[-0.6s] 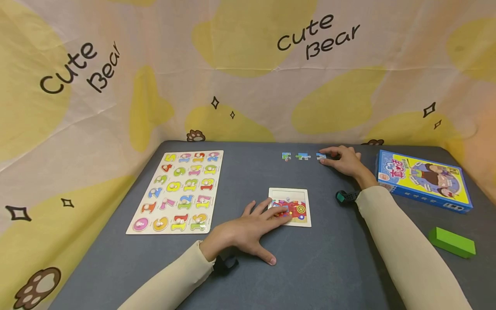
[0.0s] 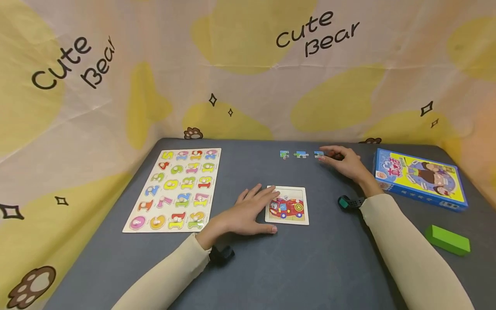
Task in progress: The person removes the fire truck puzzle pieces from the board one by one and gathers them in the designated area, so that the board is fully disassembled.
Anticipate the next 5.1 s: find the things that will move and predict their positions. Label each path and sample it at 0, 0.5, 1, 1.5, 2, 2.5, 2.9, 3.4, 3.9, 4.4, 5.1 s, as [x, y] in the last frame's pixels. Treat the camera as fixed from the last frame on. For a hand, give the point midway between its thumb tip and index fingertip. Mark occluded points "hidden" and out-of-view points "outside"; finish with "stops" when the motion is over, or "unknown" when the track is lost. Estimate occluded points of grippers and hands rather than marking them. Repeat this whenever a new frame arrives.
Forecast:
left hand: [276, 212] [271, 199] stops
right hand: [319, 154] [302, 172] [279, 196] [274, 202] stops

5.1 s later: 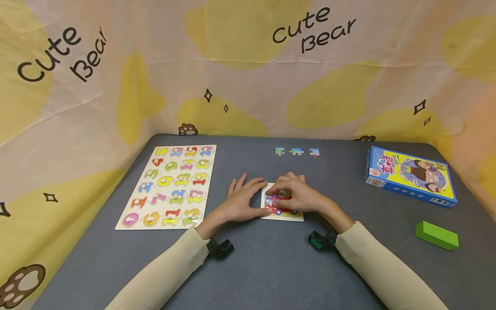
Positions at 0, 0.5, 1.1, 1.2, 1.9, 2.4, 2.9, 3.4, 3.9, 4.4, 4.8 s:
pink and white truck windshield puzzle piece: [270, 201] [271, 200] [276, 196] [277, 196] [283, 192] [286, 186] [288, 181] [287, 173] [283, 169] stops
right hand: [267, 201] [267, 200] [271, 197] [272, 196] [279, 190] [283, 186] [285, 182] [284, 173] [281, 169] stops

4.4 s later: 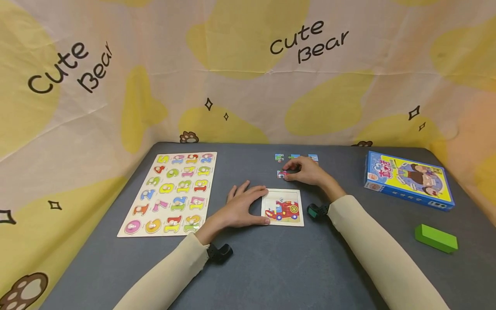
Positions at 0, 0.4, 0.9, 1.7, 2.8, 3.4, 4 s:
right hand: [281, 174] [280, 172] [279, 170] [279, 169] [287, 173] [294, 187] [287, 197]

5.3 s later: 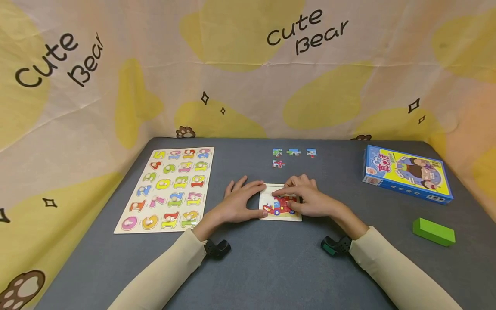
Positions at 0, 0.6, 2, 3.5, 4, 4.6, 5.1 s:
red and blue truck door puzzle piece: [281, 202] [281, 202] [281, 200] [295, 184] [298, 179] [299, 175] [299, 170]
right hand: [278, 200] [279, 200] [276, 202] [291, 183] [295, 178] [296, 174] [296, 170]

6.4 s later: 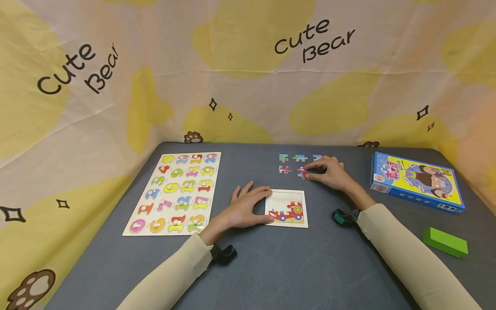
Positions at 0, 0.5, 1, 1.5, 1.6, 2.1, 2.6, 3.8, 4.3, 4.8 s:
right hand: [303, 173] [302, 171] [301, 170] [302, 174] [301, 179] [295, 201] [293, 206] stops

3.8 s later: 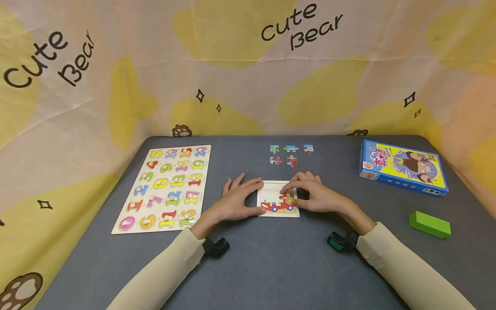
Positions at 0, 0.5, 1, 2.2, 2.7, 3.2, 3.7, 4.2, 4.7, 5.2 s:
red puzzle piece with yellow hose reel: [288, 200] [288, 199] [288, 199] [288, 198] [292, 193] [295, 188] [301, 182] [306, 175] [308, 170] [309, 166]
right hand: [284, 199] [284, 199] [284, 199] [284, 198] [288, 192] [292, 188] [300, 181] [305, 174] [307, 169] [307, 166]

